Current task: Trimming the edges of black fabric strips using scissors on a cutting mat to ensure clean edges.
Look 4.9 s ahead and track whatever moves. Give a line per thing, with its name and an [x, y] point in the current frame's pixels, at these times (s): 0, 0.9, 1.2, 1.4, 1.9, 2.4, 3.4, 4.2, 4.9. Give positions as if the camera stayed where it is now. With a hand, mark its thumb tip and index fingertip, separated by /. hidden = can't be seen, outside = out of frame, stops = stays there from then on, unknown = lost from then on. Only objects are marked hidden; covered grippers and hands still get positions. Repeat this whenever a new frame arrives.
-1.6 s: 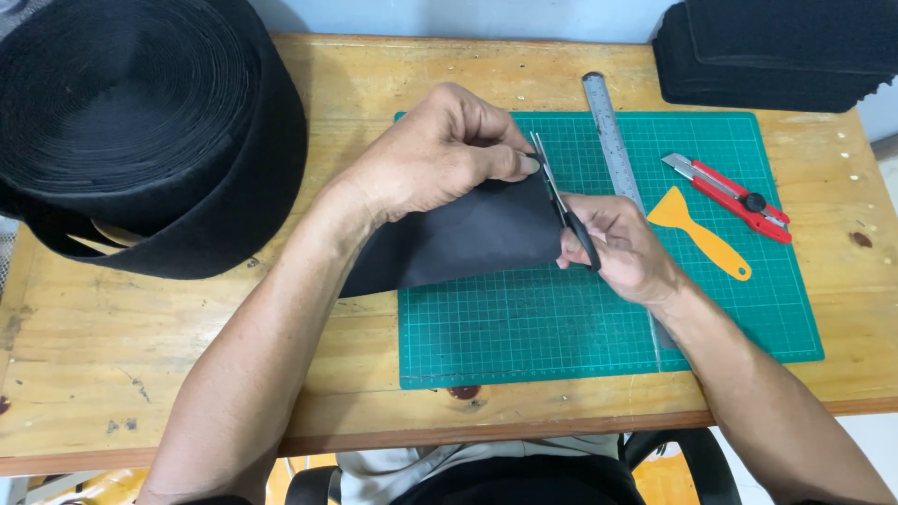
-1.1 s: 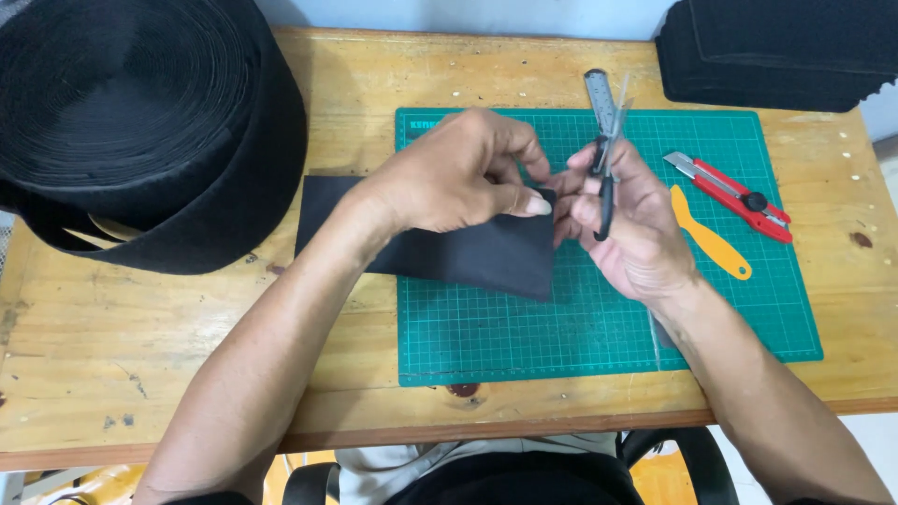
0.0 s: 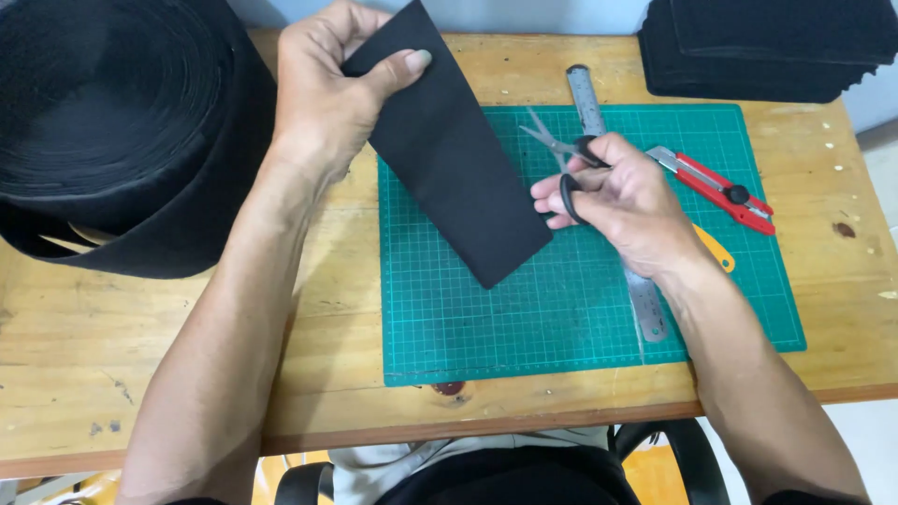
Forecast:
black fabric strip: [452, 151] [528, 87] [508, 86] [504, 121] [500, 119] [493, 113] [500, 227] [524, 231] [499, 260]
black-handled scissors: [564, 154] [747, 61] [702, 80] [705, 73] [724, 75] [740, 80] [610, 143] [601, 145] [569, 175]
left hand: [428, 56]/[409, 46] [401, 111]/[411, 102] [336, 112]/[380, 108] [345, 116]/[378, 118] [341, 116]/[393, 115] [342, 109]/[388, 109] [537, 133]/[523, 110] [561, 149]/[542, 163] [557, 126]/[548, 147]
right hand: [555, 190]/[568, 170] [683, 102]/[746, 82] [648, 137]/[707, 97] [653, 130]/[705, 91] [669, 98]/[711, 90] [690, 98]/[710, 90] [554, 180]/[603, 156] [561, 190]/[580, 165] [571, 209]/[545, 220]

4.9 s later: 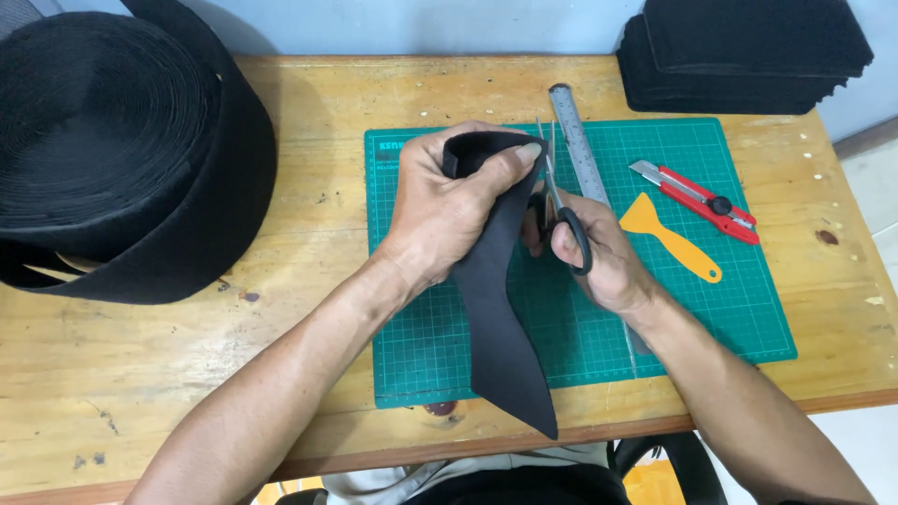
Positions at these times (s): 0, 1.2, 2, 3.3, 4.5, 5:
black fabric strip: [484, 281] [484, 281] [504, 291] [509, 290] [472, 288] [450, 283]
left hand: [535, 148]/[528, 168] [523, 140]/[509, 164] [529, 149]/[525, 165] [539, 157]/[535, 167] [535, 156]/[519, 182] [528, 159]/[515, 178]
right hand: [554, 227]/[531, 238] [540, 230]/[529, 242] [551, 232]/[509, 223] [546, 235]/[509, 181] [543, 244]/[506, 219] [537, 245]/[524, 257]

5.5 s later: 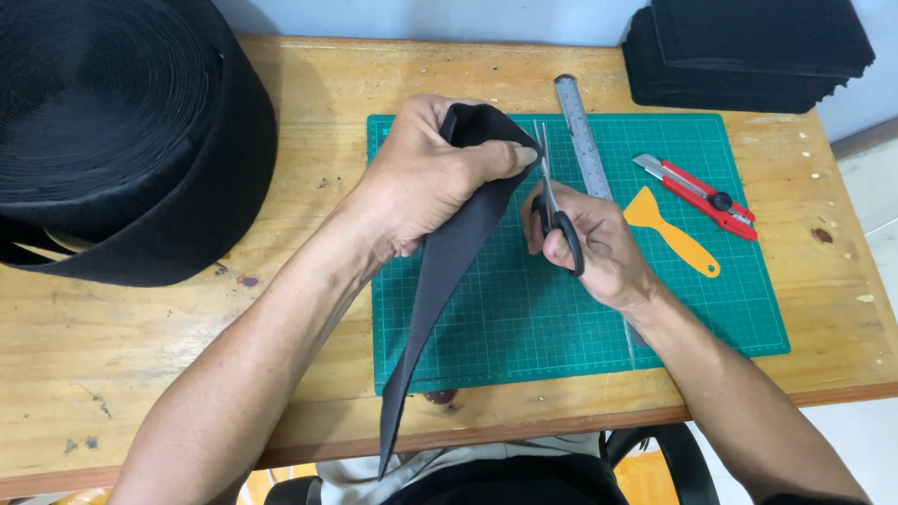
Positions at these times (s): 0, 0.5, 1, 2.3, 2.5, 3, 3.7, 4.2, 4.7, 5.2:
black fabric strip: [441, 269] [426, 267] [418, 263] [408, 255] [408, 253] [440, 248] [507, 252] [501, 255] [509, 290] [463, 219]
black-handled scissors: [549, 194] [545, 201] [541, 204] [533, 205] [533, 204] [588, 163] [588, 167] [600, 162] [639, 136] [757, 103]
left hand: [534, 151]/[513, 174] [524, 160]/[485, 180] [521, 163]/[508, 176] [510, 165]/[499, 174] [512, 166]/[498, 172] [521, 114]/[490, 140] [544, 111]/[530, 130] [551, 125]/[550, 130] [565, 184]/[554, 202] [500, 116]/[467, 106]
right hand: [545, 235]/[532, 247] [550, 244]/[535, 258] [549, 246]/[532, 262] [536, 249]/[541, 264] [539, 249]/[549, 267] [566, 208]/[574, 236] [591, 209]/[553, 227] [595, 193]/[555, 219] [590, 166]/[632, 142] [701, 128]/[692, 119]

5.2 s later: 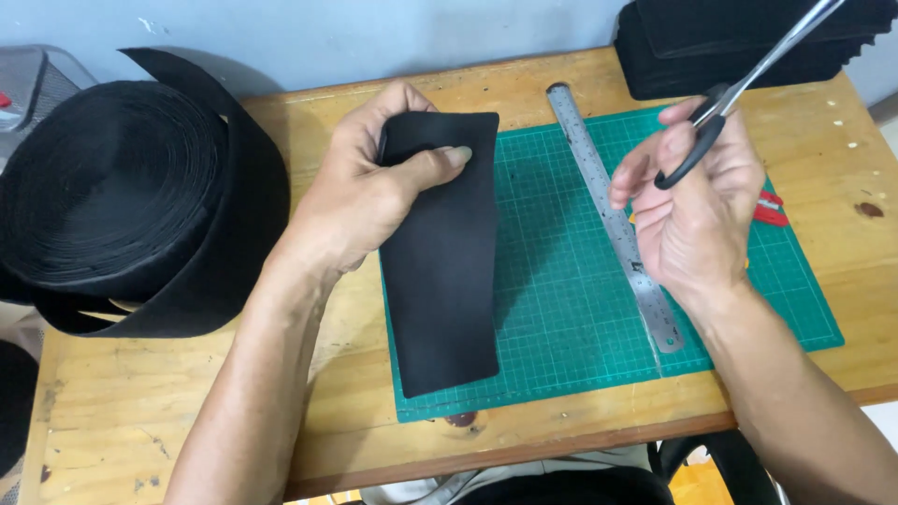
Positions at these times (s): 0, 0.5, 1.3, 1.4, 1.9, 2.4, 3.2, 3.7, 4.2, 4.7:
black fabric strip: [442, 252] [500, 194] [563, 192] [515, 213] [469, 285] [440, 292] [413, 296] stops
black-handled scissors: [730, 98] [676, 120] [676, 117] [685, 121] [601, 168] [541, 202] [534, 213] [532, 215] stops
left hand: [464, 150]/[430, 148] [500, 168]/[498, 158] [542, 220]/[529, 239] [492, 209]/[523, 195] [533, 179]/[501, 153] [510, 169]/[499, 134] [500, 172]/[497, 150] [496, 183]/[493, 158] [495, 186]/[490, 163] [495, 184]/[489, 166]
right hand: [672, 132]/[669, 120] [636, 182]/[615, 155] [628, 176]/[618, 152] [624, 181]/[633, 144] [576, 212]/[567, 209] [547, 245]/[529, 255] [542, 255]/[535, 269] [539, 263]/[536, 269] [528, 261]/[535, 269] [532, 261]/[529, 270]

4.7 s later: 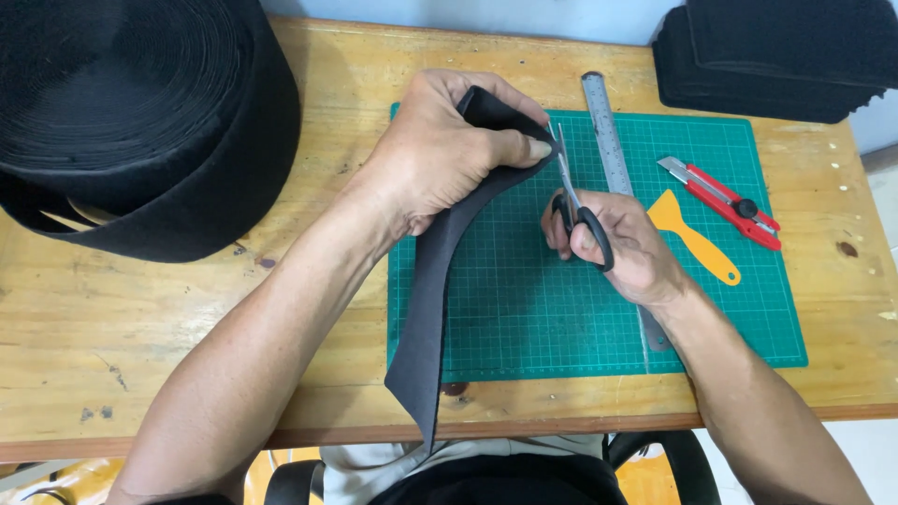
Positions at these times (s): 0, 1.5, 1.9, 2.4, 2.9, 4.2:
black fabric strip: [435, 252] [429, 254] [431, 255] [427, 256] [422, 255] [464, 285]
black-handled scissors: [570, 194] [563, 195] [563, 194] [563, 195] [558, 193] [609, 157]
left hand: [549, 150]/[547, 129] [540, 160]/[541, 135] [539, 159]/[540, 134] [539, 159]/[540, 132] [533, 161]/[534, 136] [553, 214]/[549, 222]
right hand: [572, 236]/[555, 247] [563, 239]/[558, 253] [565, 237]/[560, 251] [565, 238]/[557, 254] [549, 232]/[554, 248] [568, 205]/[614, 159]

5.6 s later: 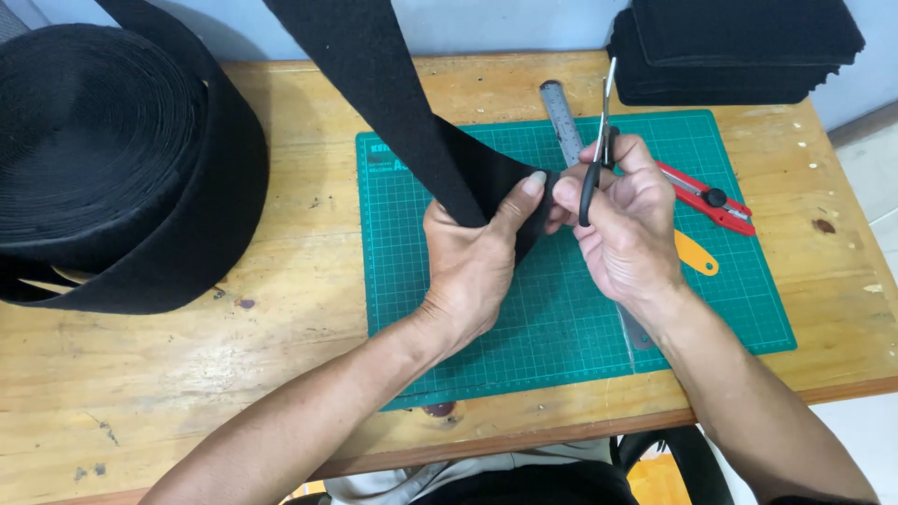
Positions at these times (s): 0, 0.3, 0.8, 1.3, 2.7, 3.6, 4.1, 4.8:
black fabric strip: [418, 133] [404, 117] [399, 102] [398, 109] [403, 120] stops
black-handled scissors: [602, 140] [577, 168] [541, 194] [606, 145] [590, 155] [540, 187] [541, 181] [543, 189]
left hand: [538, 178]/[529, 182] [522, 146]/[499, 146] [522, 150]/[499, 149] [525, 149]/[497, 142] [528, 166]/[500, 158] [525, 148]/[501, 151] stops
right hand: [559, 183]/[585, 156] [564, 204]/[543, 213] [529, 234]/[513, 245] [559, 183]/[564, 171] [574, 187]/[554, 184] [533, 227]/[522, 238] [548, 224]/[522, 242] [537, 231]/[523, 240]

